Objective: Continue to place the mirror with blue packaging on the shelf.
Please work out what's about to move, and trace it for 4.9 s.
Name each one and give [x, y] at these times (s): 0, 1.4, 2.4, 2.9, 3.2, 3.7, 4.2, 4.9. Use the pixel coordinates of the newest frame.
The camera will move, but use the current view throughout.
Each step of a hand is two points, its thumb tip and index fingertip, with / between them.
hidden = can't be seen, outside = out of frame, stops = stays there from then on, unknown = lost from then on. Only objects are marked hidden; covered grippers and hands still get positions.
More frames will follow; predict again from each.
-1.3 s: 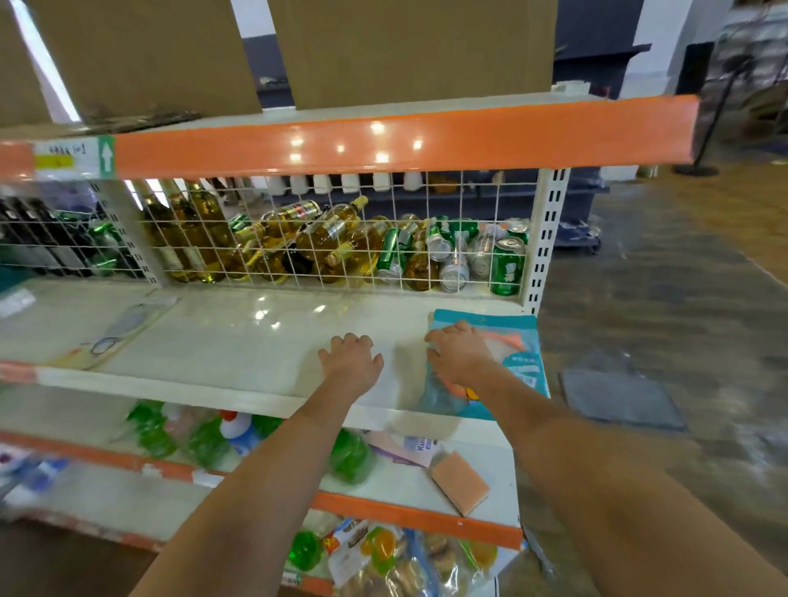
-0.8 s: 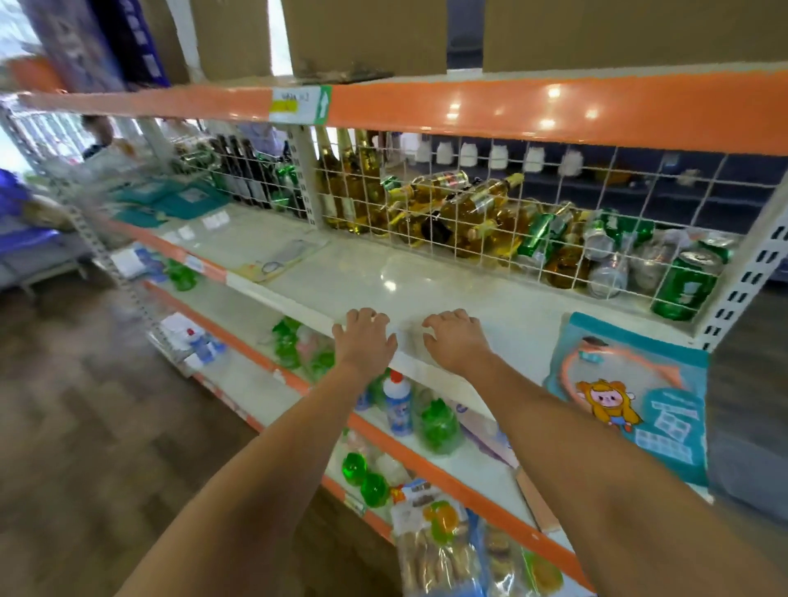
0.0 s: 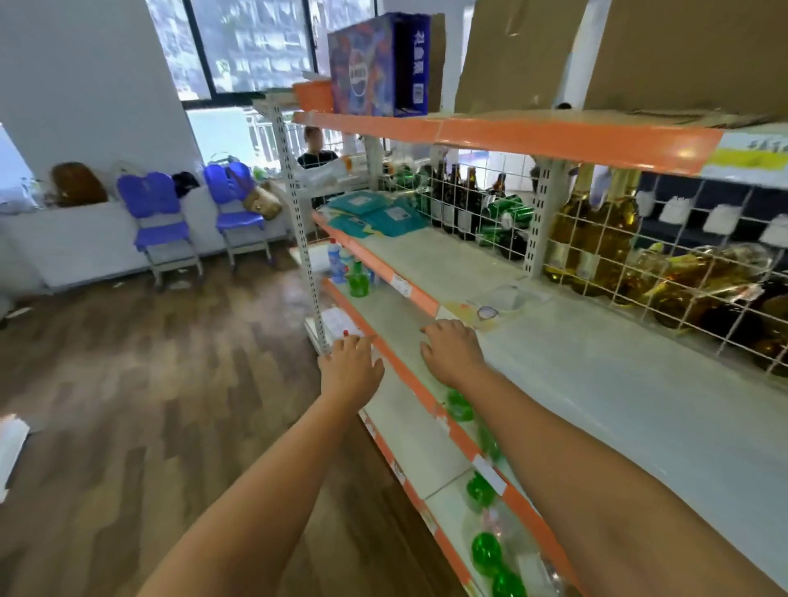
yellow-rimmed mirror in teal packet: [359, 202] [359, 202] [359, 202] [362, 209] [363, 208] [366, 200] [364, 211] [348, 243]
left hand: [379, 357]/[368, 336] [290, 241]/[286, 239] [334, 210]/[332, 211] [334, 204]/[333, 207] [336, 203]/[335, 205] [342, 201]/[342, 202] [338, 208]/[341, 208] [330, 239]/[335, 244]
right hand: [424, 338]/[425, 328] [322, 232]/[327, 231] [370, 194]/[375, 193] [373, 191]/[383, 198] [371, 191]/[379, 196] [375, 193]/[378, 198] [374, 207]/[380, 213] [359, 243]/[362, 247]

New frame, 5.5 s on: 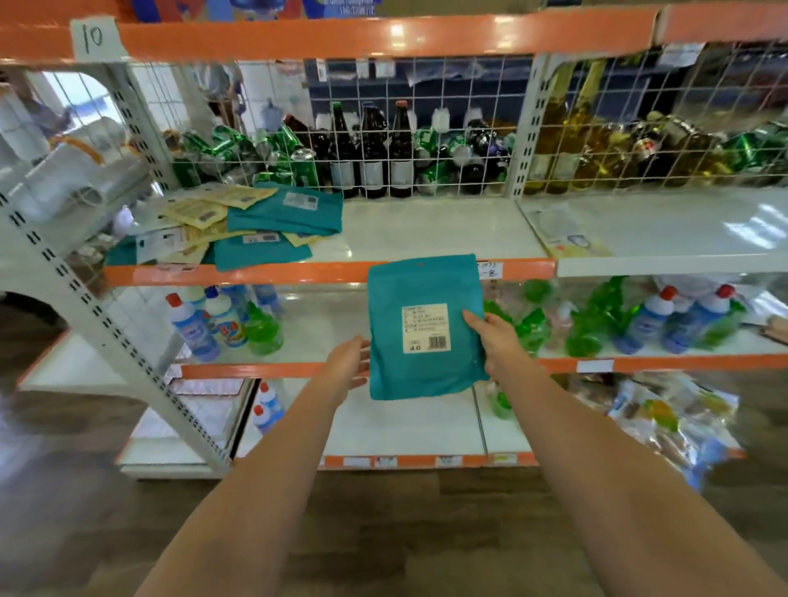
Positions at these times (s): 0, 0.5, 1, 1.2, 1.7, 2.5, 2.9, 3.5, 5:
yellow-rimmed mirror in teal packet: [426, 327] [415, 327] [386, 324] [390, 308] [414, 320] [495, 337] [630, 376] outside outside
left hand: [364, 336]/[378, 345] [380, 359]/[381, 353] [371, 342]/[364, 333] [376, 349]/[374, 345] [383, 330]/[378, 325] [408, 321]/[404, 334] [519, 337]/[508, 340] outside/[760, 361] outside
right hand: [460, 312]/[460, 317] [453, 313]/[452, 314] [398, 301]/[399, 314] [363, 306]/[378, 316] [432, 318]/[435, 313] [541, 335]/[537, 340] [693, 393]/[682, 398] outside outside

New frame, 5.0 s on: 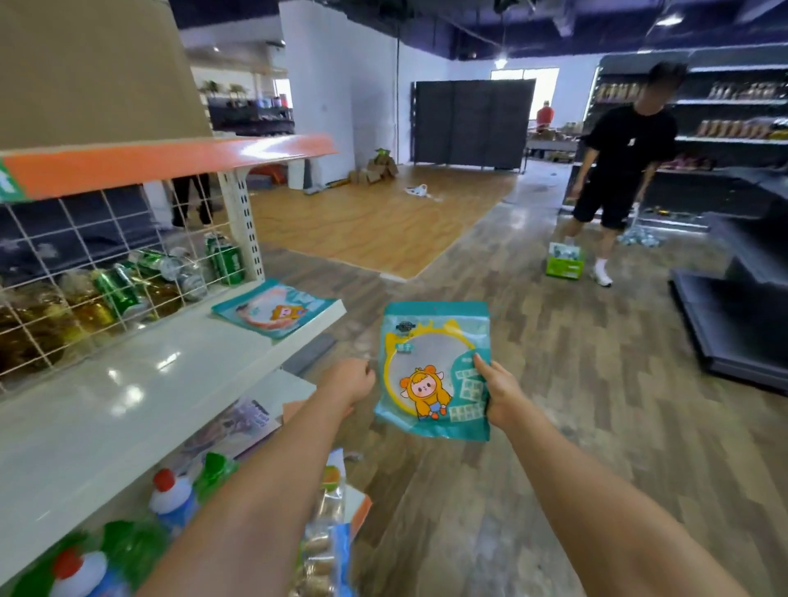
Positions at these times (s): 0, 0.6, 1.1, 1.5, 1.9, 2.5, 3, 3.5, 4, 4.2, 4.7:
yellow-rimmed mirror in teal packet: [435, 369] [388, 308] [336, 274] [298, 263] [258, 279] [215, 324] [212, 344] stops
left hand: [366, 369]/[361, 377] [335, 304]/[331, 314] [292, 277]/[293, 287] [259, 272]/[263, 281] [221, 290]/[231, 305] [173, 343]/[182, 357] [166, 365]/[159, 386] [172, 368]/[152, 383] [163, 367]/[138, 373] [154, 405]/[125, 415] outside
right hand: [467, 360]/[465, 368] [412, 299]/[410, 306] [358, 264]/[358, 270] [318, 251]/[318, 256] [274, 267]/[276, 268] [235, 304]/[241, 306] [237, 318]/[245, 317] [247, 308]/[243, 310] [210, 318]/[196, 318] [192, 359]/[175, 361] outside

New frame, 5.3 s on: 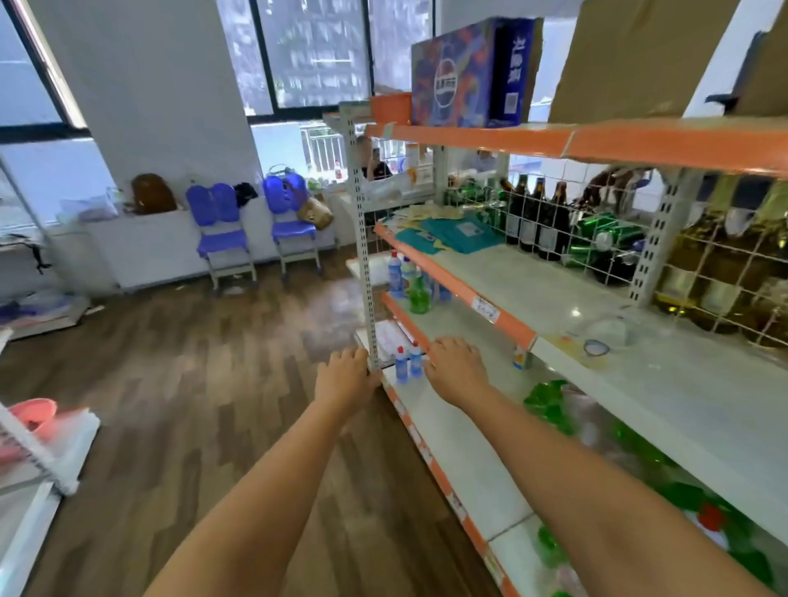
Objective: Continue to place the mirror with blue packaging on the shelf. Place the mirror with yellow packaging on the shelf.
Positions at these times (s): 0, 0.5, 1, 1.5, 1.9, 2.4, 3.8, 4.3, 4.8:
white-rimmed mirror in teal packet: [463, 233] [463, 233] [463, 233] [463, 233] [463, 233] [463, 233] [456, 231] [445, 222] [439, 250]
left hand: [374, 370]/[363, 355] [358, 304]/[353, 303] [360, 274]/[354, 274] [361, 244]/[359, 247] [397, 232]/[397, 233] [423, 218]/[424, 221] [420, 222]/[422, 224] [414, 229]/[418, 230] [401, 247]/[406, 249]
right hand: [428, 357]/[431, 349] [403, 291]/[405, 287] [395, 266]/[396, 265] [400, 238]/[407, 240] [442, 233]/[451, 231] [447, 235]/[459, 226] [448, 233]/[453, 223] [438, 214]/[449, 213] [433, 243]/[435, 244]

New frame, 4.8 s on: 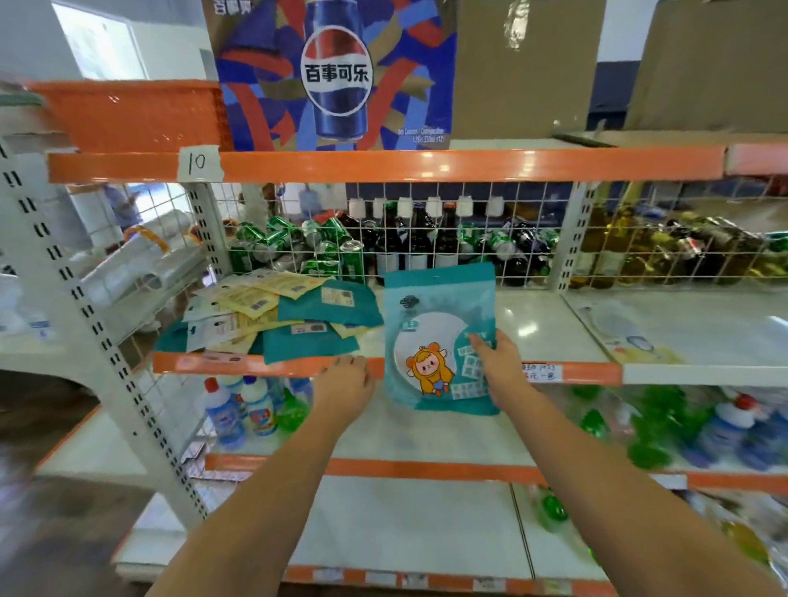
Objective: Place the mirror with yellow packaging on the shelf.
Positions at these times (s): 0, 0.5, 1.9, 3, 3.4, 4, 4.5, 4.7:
white-rimmed mirror in teal packet: [440, 338] [469, 366] outside outside outside outside outside outside
left hand: [366, 369]/[360, 366] [391, 359]/[387, 360] outside outside outside outside outside outside
right hand: [470, 335]/[470, 334] [500, 371]/[501, 369] outside outside outside outside outside outside

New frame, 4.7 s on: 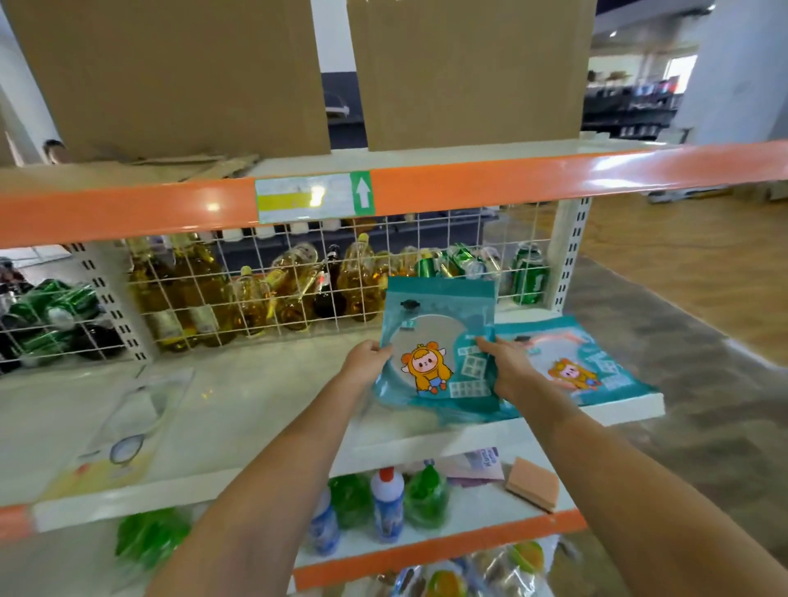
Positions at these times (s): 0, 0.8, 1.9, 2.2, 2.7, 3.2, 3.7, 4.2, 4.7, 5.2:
white-rimmed mirror in teal packet: [437, 343] [367, 373] [372, 391] [372, 391] [372, 391] [372, 391] [372, 391] [372, 391] hidden hidden
left hand: [390, 344]/[390, 352] [331, 377]/[327, 386] [334, 396]/[317, 387] [340, 380]/[326, 371] [342, 385]/[329, 373] [207, 459]/[186, 448] outside outside outside outside
right hand: [473, 343]/[473, 347] [479, 341]/[472, 343] [469, 364]/[461, 359] [458, 352]/[452, 349] [393, 367]/[388, 356] [259, 419]/[250, 405] outside/[1, 527] outside outside outside

